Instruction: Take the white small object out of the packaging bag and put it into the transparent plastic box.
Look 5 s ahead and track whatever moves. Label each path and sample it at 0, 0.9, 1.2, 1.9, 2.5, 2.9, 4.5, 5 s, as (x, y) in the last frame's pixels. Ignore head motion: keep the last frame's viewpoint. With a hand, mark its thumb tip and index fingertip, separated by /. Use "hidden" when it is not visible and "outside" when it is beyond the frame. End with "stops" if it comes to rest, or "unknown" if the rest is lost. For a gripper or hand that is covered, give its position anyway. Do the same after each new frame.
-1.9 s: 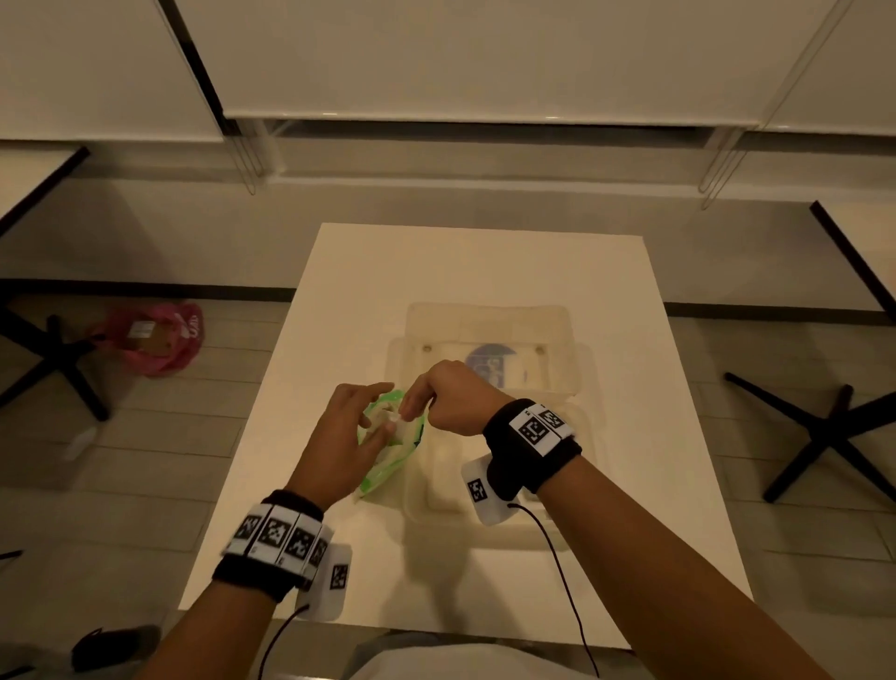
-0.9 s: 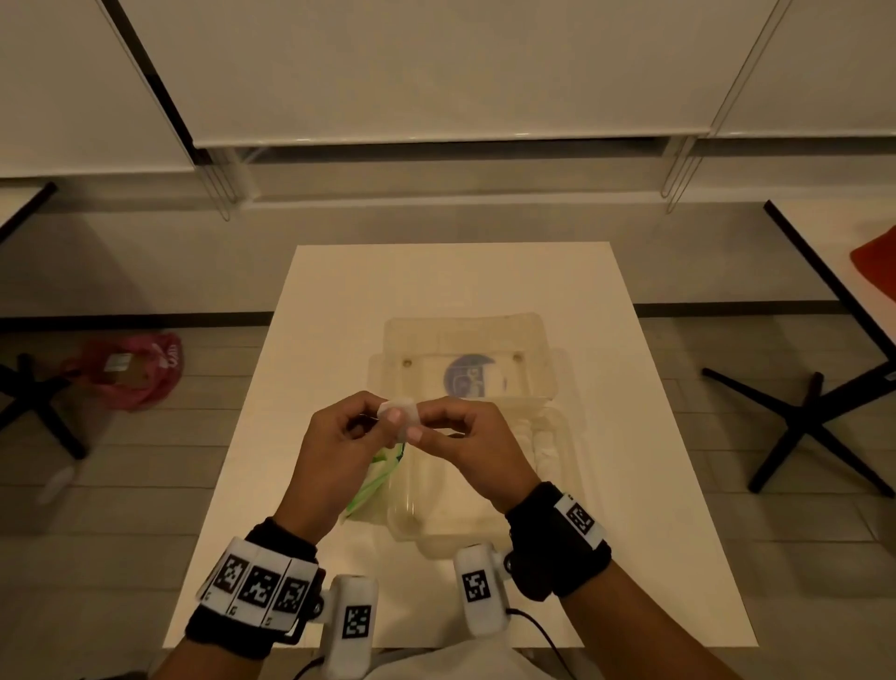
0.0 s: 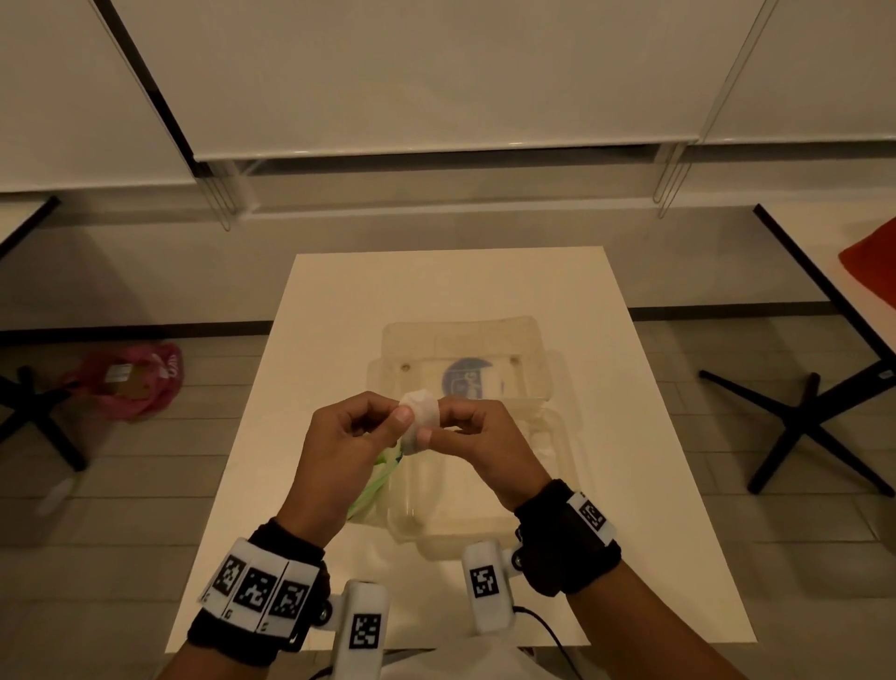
small white pouch: (419, 418) (428, 401) (429, 403) (425, 408) (416, 421) (423, 426) hidden hidden
left hand: (406, 412)/(410, 420) (421, 424)/(417, 423) (417, 421)/(415, 421) (419, 398)/(417, 396) (395, 398)/(405, 414) (413, 413)/(422, 428) unknown
right hand: (418, 432)/(415, 424) (432, 410)/(429, 412) (433, 412)/(432, 416) (423, 421)/(418, 404) (443, 393)/(439, 377) (448, 396)/(436, 401) unknown

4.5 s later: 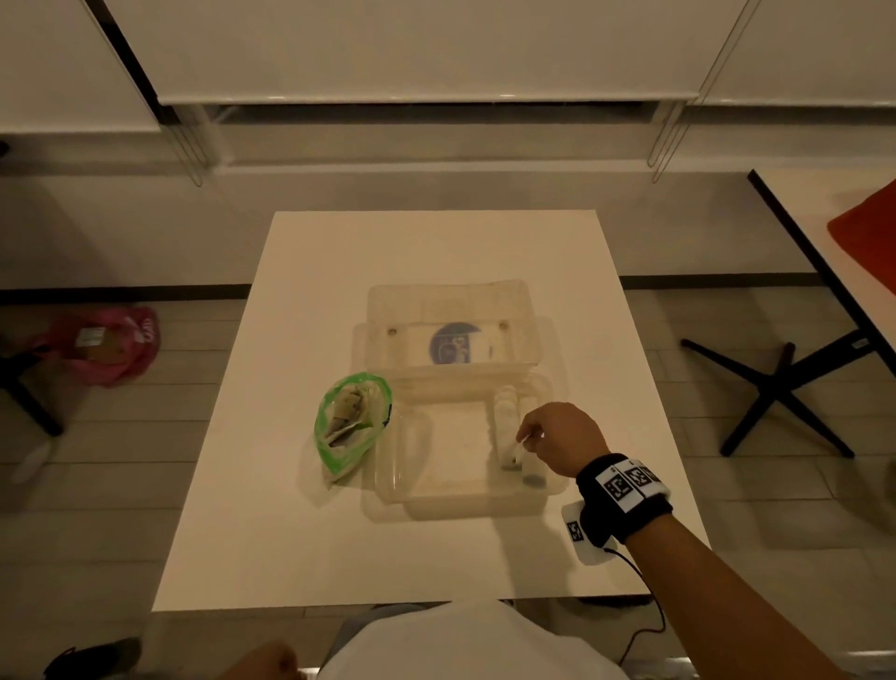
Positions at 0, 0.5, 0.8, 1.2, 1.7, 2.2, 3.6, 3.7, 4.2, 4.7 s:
small white pouch: hidden hidden hidden hidden hidden hidden (415, 403) (421, 402) (428, 401) (440, 408)

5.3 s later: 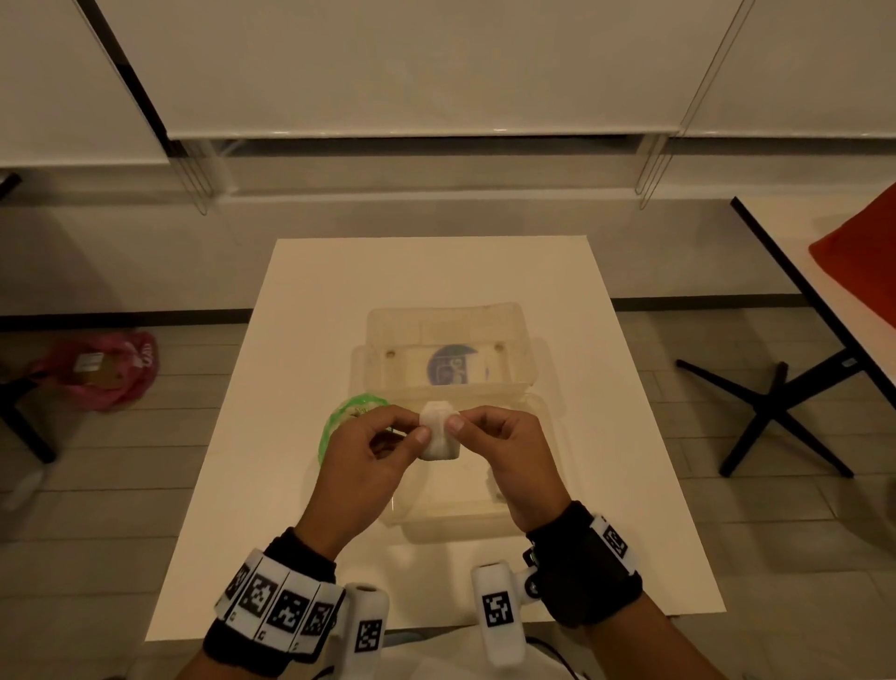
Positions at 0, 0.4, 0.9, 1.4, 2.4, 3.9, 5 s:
small white pouch: (440, 429) (435, 426) (439, 427) (443, 425) (438, 423) (474, 425) hidden
left hand: (423, 433)/(430, 433) (416, 431)/(428, 432) (433, 430)/(432, 432) (432, 433)/(432, 423) (420, 411)/(424, 412) (457, 441)/(454, 428) unknown
right hand: (453, 420)/(447, 430) (442, 427)/(439, 427) (444, 430)/(445, 432) (447, 429)/(451, 431) (443, 435)/(440, 435) (476, 412)/(477, 416) unknown

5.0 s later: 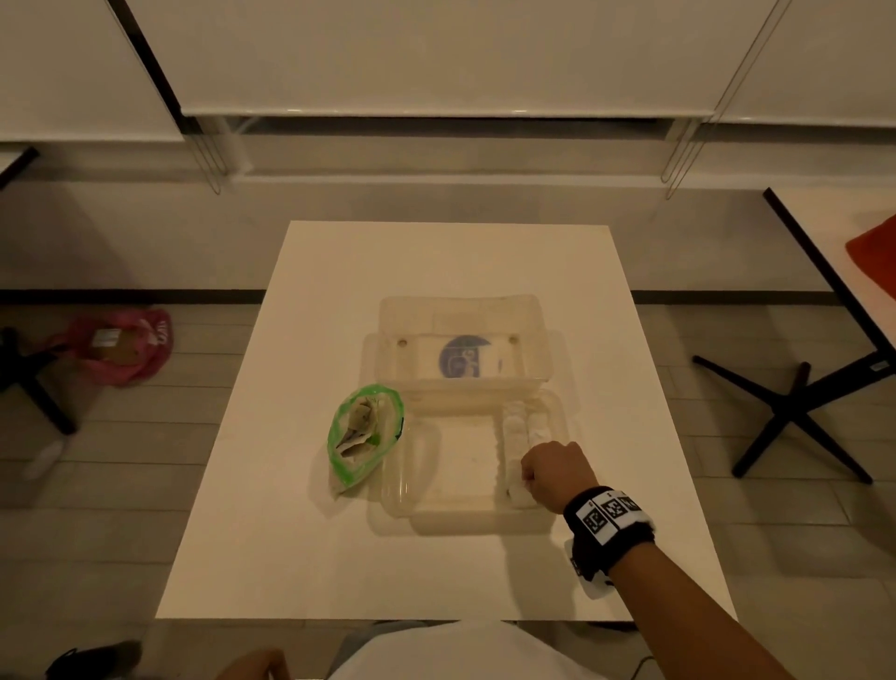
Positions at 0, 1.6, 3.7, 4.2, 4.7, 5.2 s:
small white pouch: hidden hidden hidden (356, 422) (377, 407) (395, 401)

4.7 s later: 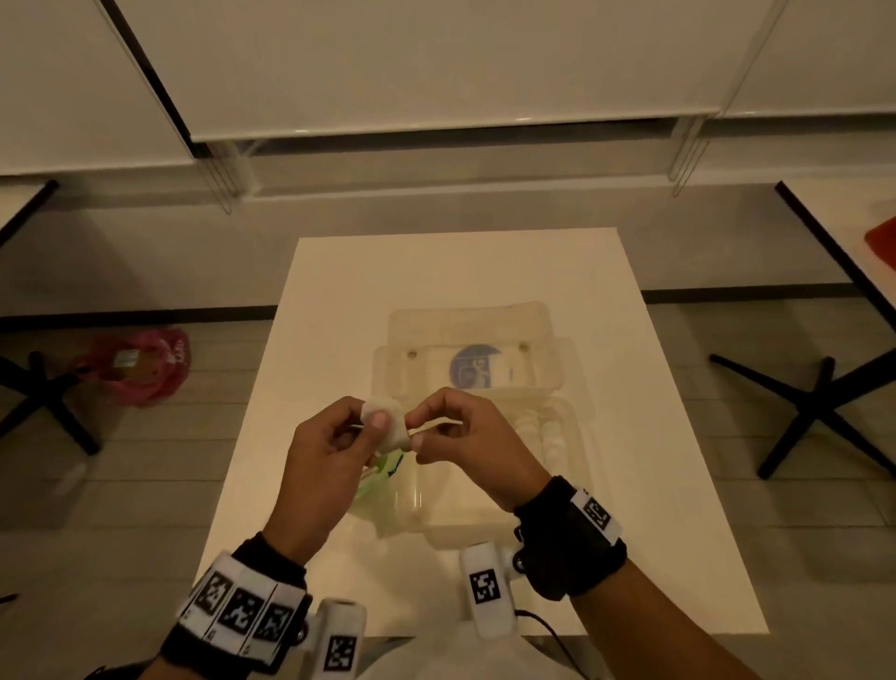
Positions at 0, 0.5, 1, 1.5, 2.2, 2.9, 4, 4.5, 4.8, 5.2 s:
small white pouch: (386, 425) (402, 418) (411, 415) (425, 417) (423, 414) (435, 408) (449, 433) (505, 404) hidden hidden
left hand: (383, 418)/(390, 427) (402, 410)/(411, 416) (407, 405)/(418, 402) (417, 408)/(425, 411) (412, 402)/(428, 408) (439, 386)/(434, 402) (457, 427)/(474, 425) (397, 561)/(388, 591) unknown
right hand: (414, 440)/(416, 428) (422, 421)/(426, 416) (425, 420)/(429, 420) (436, 422)/(431, 422) (441, 408)/(436, 397) (481, 377)/(448, 396) (465, 403)/(460, 401) (507, 396)/(509, 397) unknown

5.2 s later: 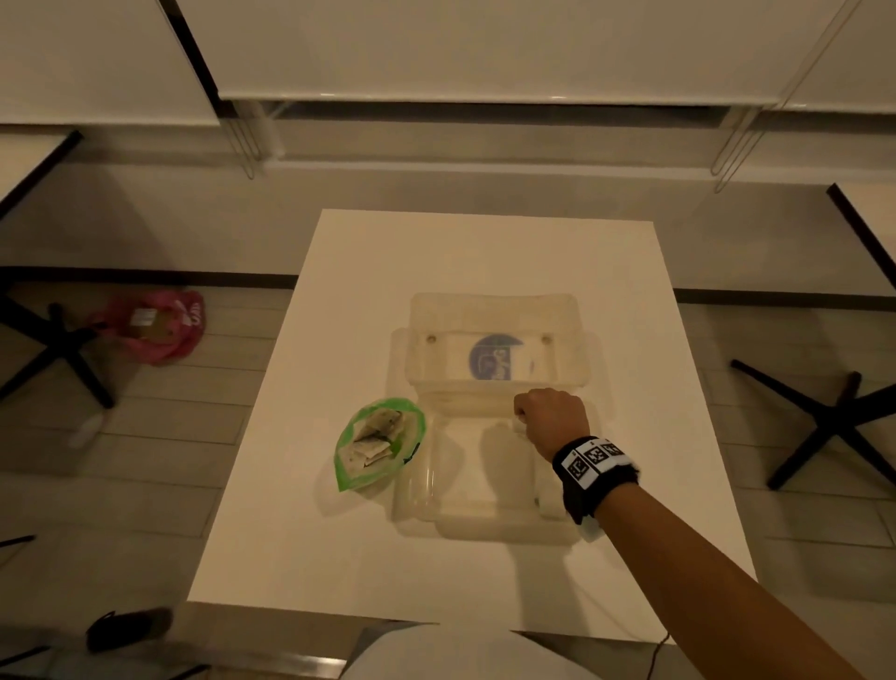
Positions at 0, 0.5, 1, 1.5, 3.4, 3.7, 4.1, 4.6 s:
small white pouch: hidden hidden hidden hidden hidden hidden (426, 425) (443, 408)
green-rimmed packaging bag: (379, 444) (379, 444) (379, 444) (379, 444) hidden (395, 470) stops

